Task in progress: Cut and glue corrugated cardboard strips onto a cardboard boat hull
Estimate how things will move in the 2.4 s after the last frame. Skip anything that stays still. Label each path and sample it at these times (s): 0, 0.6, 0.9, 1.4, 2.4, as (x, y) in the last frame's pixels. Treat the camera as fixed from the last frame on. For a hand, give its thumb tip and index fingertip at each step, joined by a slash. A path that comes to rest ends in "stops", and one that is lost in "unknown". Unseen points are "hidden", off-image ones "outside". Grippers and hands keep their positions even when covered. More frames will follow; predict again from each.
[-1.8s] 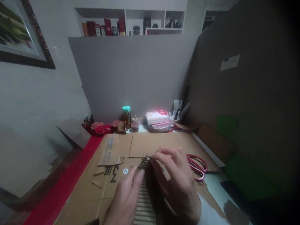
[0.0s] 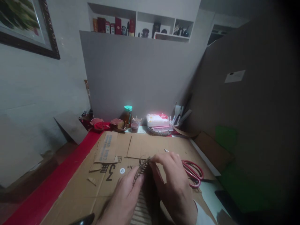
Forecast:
corrugated cardboard boat hull: (142, 203) (144, 210) (142, 221) (121, 219) (103, 211)
left hand: (145, 172)/(151, 168) (149, 169)/(153, 174) (147, 171)/(145, 190) (130, 170)/(129, 186) (114, 162)/(120, 166)
right hand: (157, 163)/(153, 167) (150, 163)/(143, 159) (149, 169)/(141, 168) (164, 156)/(160, 160) outside

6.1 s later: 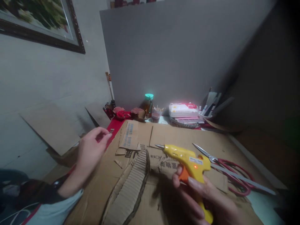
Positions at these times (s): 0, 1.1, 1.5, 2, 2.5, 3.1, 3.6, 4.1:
corrugated cardboard boat hull: (130, 187) (136, 193) (151, 165) (156, 160) (159, 164) (181, 216) (190, 204) (192, 209)
yellow hot glue gun: (190, 164) (188, 164) (190, 162) (194, 160) (197, 161) (201, 164) (211, 156) (214, 166)
left hand: (110, 133)/(109, 136) (137, 153)/(135, 156) (133, 146)/(125, 146) (133, 151)/(129, 149) (127, 144)/(131, 136) (173, 191)/(179, 183) (174, 175)/(176, 165) (177, 184)/(177, 170)
right hand: (190, 174)/(177, 180) (182, 172)/(174, 180) (175, 171)/(175, 167) (175, 164)/(180, 170) unknown

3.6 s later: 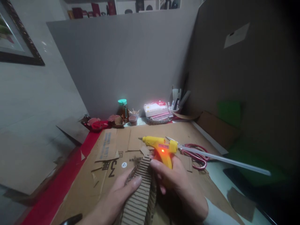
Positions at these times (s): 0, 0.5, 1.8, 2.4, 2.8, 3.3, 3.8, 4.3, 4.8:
corrugated cardboard boat hull: (140, 197) (143, 201) (104, 194) (108, 190) (111, 202) (109, 207) (103, 210) (112, 212) (116, 213)
yellow hot glue gun: (162, 148) (165, 155) (142, 169) (146, 165) stops
left hand: (142, 173)/(148, 163) (144, 181)/(148, 168) (116, 151)/(120, 147) (110, 153)/(111, 147) (120, 162)/(124, 153) (125, 166)/(129, 156) (127, 164)/(133, 154) (133, 169)/(136, 156) (132, 172)/(133, 157)
right hand: (150, 159)/(152, 161) (148, 168)/(148, 162) (147, 170)/(154, 185) (131, 194)/(131, 176) (133, 155)/(130, 146) (134, 156)/(129, 160) (135, 158)/(133, 165) (138, 155)/(135, 159) (134, 159)/(128, 158)

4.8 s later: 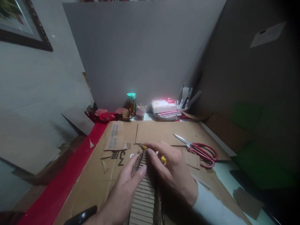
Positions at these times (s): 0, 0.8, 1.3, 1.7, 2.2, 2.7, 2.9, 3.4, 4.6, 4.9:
corrugated cardboard boat hull: (144, 195) (144, 196) (144, 196) (146, 196) (148, 199) (147, 199) (143, 198) (146, 199) (139, 200) (138, 208)
left hand: (146, 162)/(144, 149) (138, 156)/(156, 170) (136, 152)/(155, 156) (137, 157)/(150, 160) (133, 181)/(136, 165) (141, 159)/(150, 157) (146, 157)/(156, 152) (153, 164)/(156, 153) (146, 161)/(153, 157) (143, 159)/(149, 165)
right hand: (149, 150)/(143, 148) (150, 150)/(143, 150) (152, 150)/(145, 150) (154, 152)/(145, 152) (154, 155)/(145, 155) (152, 150)/(145, 150) (152, 149)/(145, 149) (151, 149)/(145, 144) (148, 158)/(141, 149) (147, 156)/(140, 154)

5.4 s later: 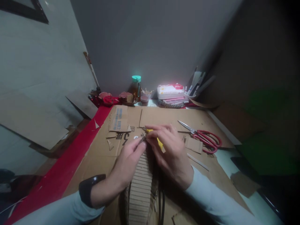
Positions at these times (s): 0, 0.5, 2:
corrugated cardboard boat hull: (142, 182) (143, 183) (130, 171)
right hand: (151, 138)/(147, 142) (152, 136)/(148, 132) (160, 160)/(151, 165)

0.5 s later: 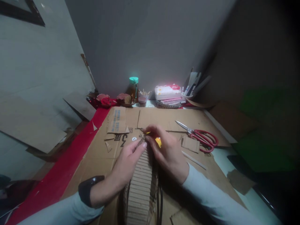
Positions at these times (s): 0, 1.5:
corrugated cardboard boat hull: (141, 184) (128, 173)
right hand: (149, 138)/(145, 133) (157, 161)/(149, 166)

